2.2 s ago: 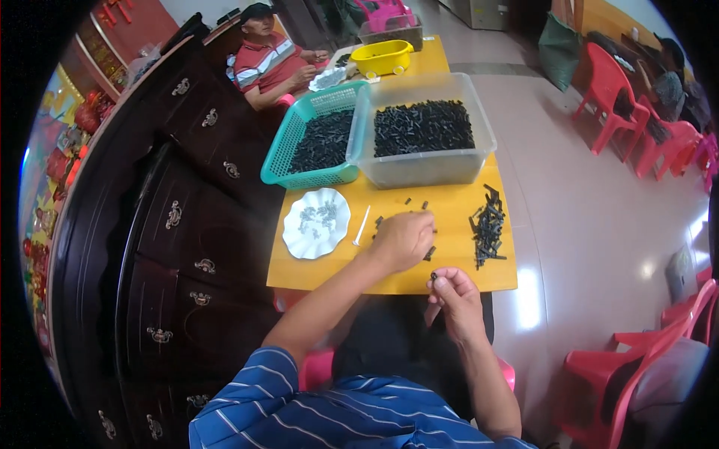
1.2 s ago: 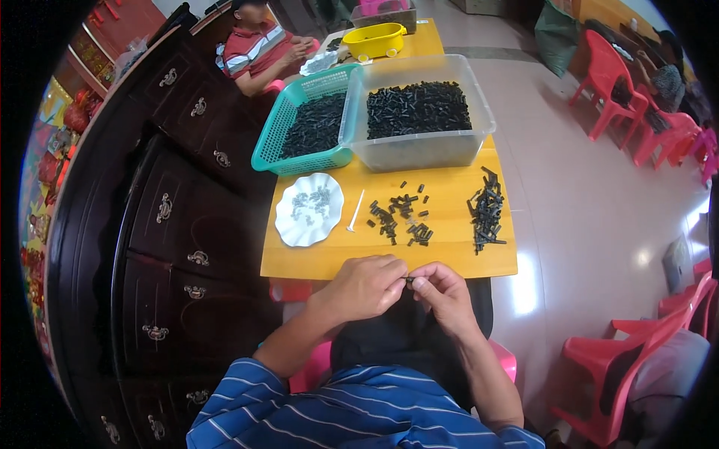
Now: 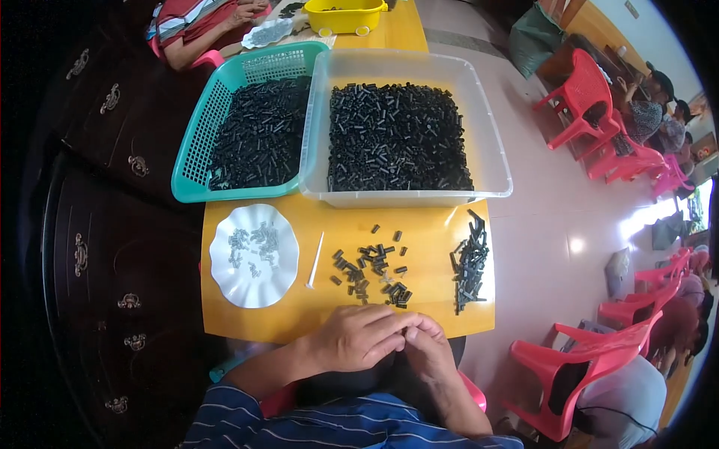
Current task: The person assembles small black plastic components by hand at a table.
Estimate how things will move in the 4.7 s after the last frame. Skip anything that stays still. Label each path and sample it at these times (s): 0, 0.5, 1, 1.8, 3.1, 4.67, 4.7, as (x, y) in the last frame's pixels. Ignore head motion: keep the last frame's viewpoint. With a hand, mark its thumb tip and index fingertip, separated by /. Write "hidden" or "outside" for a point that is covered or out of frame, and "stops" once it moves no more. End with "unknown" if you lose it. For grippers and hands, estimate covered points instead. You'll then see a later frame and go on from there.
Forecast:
left hand: (401, 342)/(416, 320) (389, 323)/(398, 301) (391, 339)/(397, 321) (386, 377)/(396, 365) (258, 221)/(257, 195) (377, 348)/(374, 347) (377, 350)/(374, 349)
right hand: (409, 331)/(399, 328) (398, 315)/(386, 315) (403, 329)/(380, 333) (392, 364)/(373, 365) (383, 360)/(370, 360) (391, 346)/(379, 350) (390, 347)/(379, 352)

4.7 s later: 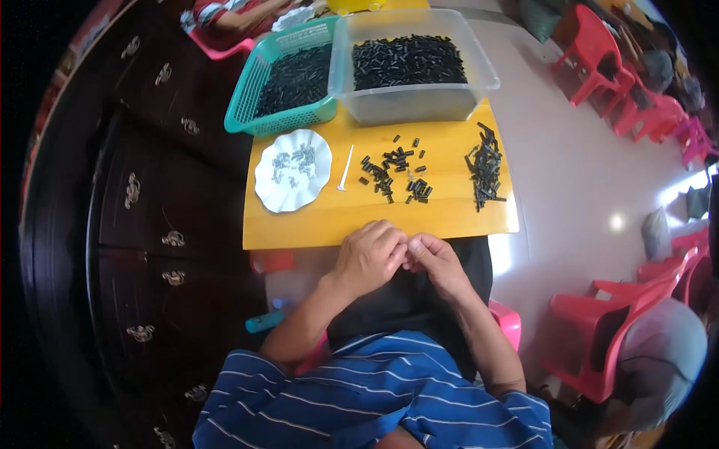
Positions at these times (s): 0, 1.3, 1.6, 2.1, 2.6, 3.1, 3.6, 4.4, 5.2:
left hand: (401, 243)/(397, 240) (398, 250)/(391, 246) (395, 250)/(389, 250) (395, 247)/(387, 248) (392, 253)/(387, 252) (389, 251)/(388, 249) (389, 246)/(383, 247) (385, 242)/(379, 243) (382, 239)/(377, 240)
right hand: (413, 242)/(404, 251) (410, 251)/(407, 249) (406, 254)/(404, 251) (405, 254)/(405, 253) (404, 254)/(404, 254) (399, 253)/(399, 253) (442, 190)/(444, 190) (425, 137)/(433, 134) (431, 195)/(431, 192)

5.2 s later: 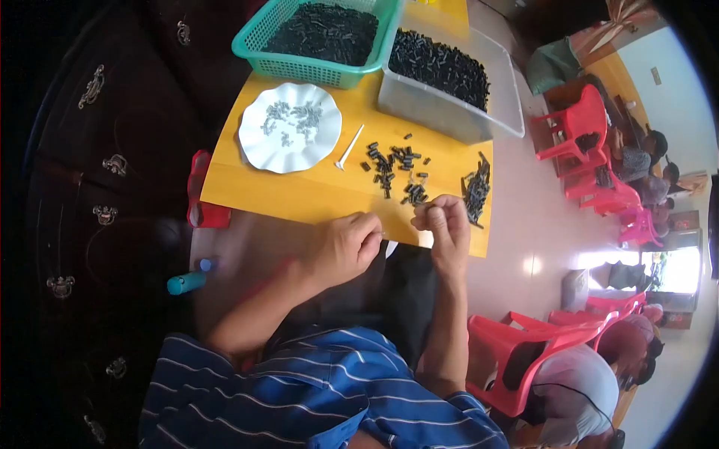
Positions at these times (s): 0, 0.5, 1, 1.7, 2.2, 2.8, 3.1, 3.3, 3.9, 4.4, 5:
small black plastic pin: (433, 204) (392, 241) (391, 242) (382, 232) (382, 231) (384, 226) (387, 231) (388, 235) hidden hidden hidden
small black plastic tube: hidden hidden hidden hidden hidden (405, 228) (398, 233) (395, 235) (390, 245) (388, 237) (381, 240)
left hand: (378, 233)/(373, 233) (382, 242)/(379, 239) (383, 245)/(383, 239) (383, 236)/(384, 229) (383, 236)/(385, 229) (381, 231)/(384, 220) (381, 235)/(385, 224) (382, 238)/(385, 229) (382, 246)/(389, 239) (385, 249)/(399, 224) (385, 248)/(385, 231)
right hand: (435, 205)/(434, 202) (399, 244)/(398, 236) (395, 245)/(390, 240) (411, 208)/(412, 201) (408, 203)/(410, 202) (408, 230)/(408, 227) (401, 237)/(401, 234) (400, 237)/(399, 236) (396, 242)/(391, 243) (391, 242)/(383, 240) (401, 239)/(381, 239)

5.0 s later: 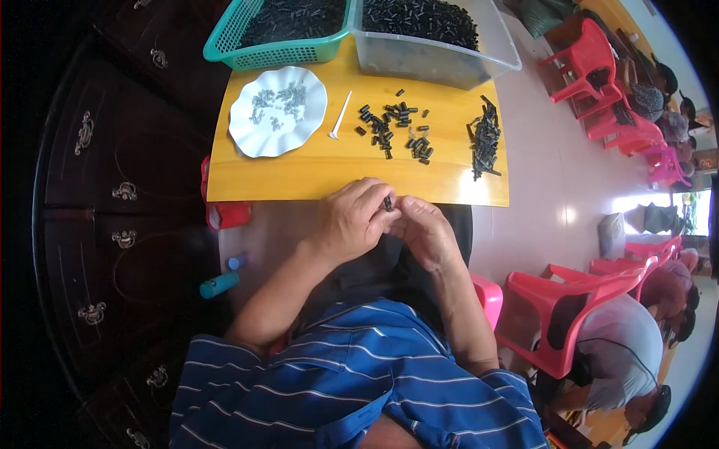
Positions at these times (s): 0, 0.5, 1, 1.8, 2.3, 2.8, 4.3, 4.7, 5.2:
small black plastic tube: (388, 203) (362, 102) outside hidden hidden hidden hidden hidden hidden
left hand: (393, 211)/(389, 192) (393, 208)/(389, 191) (389, 207)/(388, 192) (379, 203)/(378, 194) (383, 197)/(383, 182) (381, 194)/(379, 190) (372, 186)/(375, 182) (373, 186)/(378, 184) (369, 184)/(374, 179)
right hand: (410, 198)/(388, 202) (399, 199)/(388, 206) outside (428, 166)/(431, 161) (399, 191)/(398, 194) (402, 172)/(397, 182) (452, 127)/(450, 121) (442, 136)/(441, 133) (443, 137)/(446, 134)

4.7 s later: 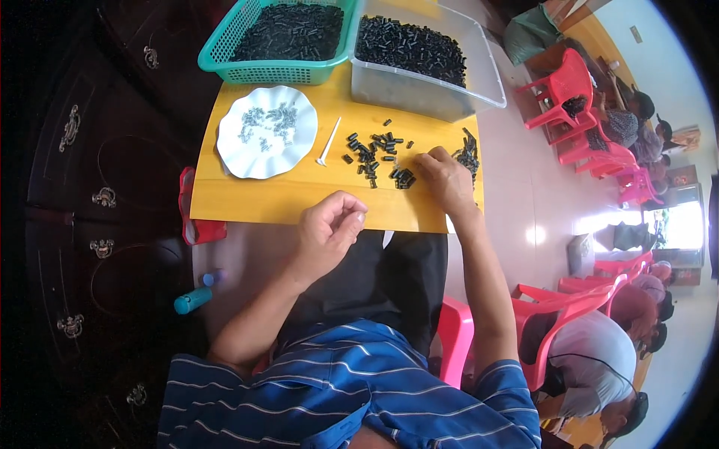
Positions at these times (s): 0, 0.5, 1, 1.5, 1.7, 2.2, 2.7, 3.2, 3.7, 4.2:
small black plastic pin: hidden hidden hidden (378, 239) (382, 239) (412, 237) (407, 238) (405, 235) (403, 232) (401, 229)
left hand: (359, 215)/(363, 213) (356, 213)/(360, 208) (372, 235)/(382, 226) (371, 240)/(374, 236) (376, 238)/(378, 233) (407, 238)/(409, 233) (403, 239)/(408, 236) (408, 238)/(408, 234) (423, 257)/(427, 250) (398, 230)/(401, 211)
right hand: (423, 166)/(422, 162) (424, 167)/(427, 164) (383, 229)/(377, 240) (389, 231)/(380, 232) (404, 226)/(392, 229) (429, 223)/(414, 232) (417, 229)/(409, 235) (420, 221)/(409, 220) (429, 218)/(419, 213) (416, 225)/(405, 225)

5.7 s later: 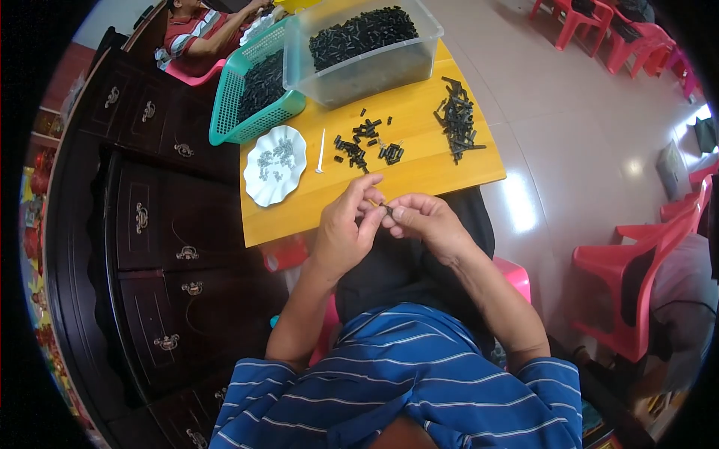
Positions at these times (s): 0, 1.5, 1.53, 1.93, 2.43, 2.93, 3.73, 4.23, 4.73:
small black plastic tube: (389, 210) (387, 218) (382, 215) (297, 180) hidden hidden hidden hidden hidden
small black plastic tube: hidden hidden hidden (364, 171) (364, 171) (366, 171) (293, 223) hidden hidden
left hand: (380, 209)/(378, 180) (385, 226)/(383, 203) (379, 223)/(377, 203) (295, 185)/(300, 174) (322, 160)/(322, 149) (365, 177)/(367, 170) (295, 224)/(298, 221) (315, 263)/(318, 263) (338, 272)/(344, 269)
right hand: (396, 208)/(388, 207) (395, 214)/(384, 220) (393, 216)/(382, 221) (393, 223)/(383, 222) (392, 223)/(383, 221) (392, 223)/(383, 221) (404, 211)/(395, 209) (403, 169)/(399, 167) (375, 187)/(376, 184)

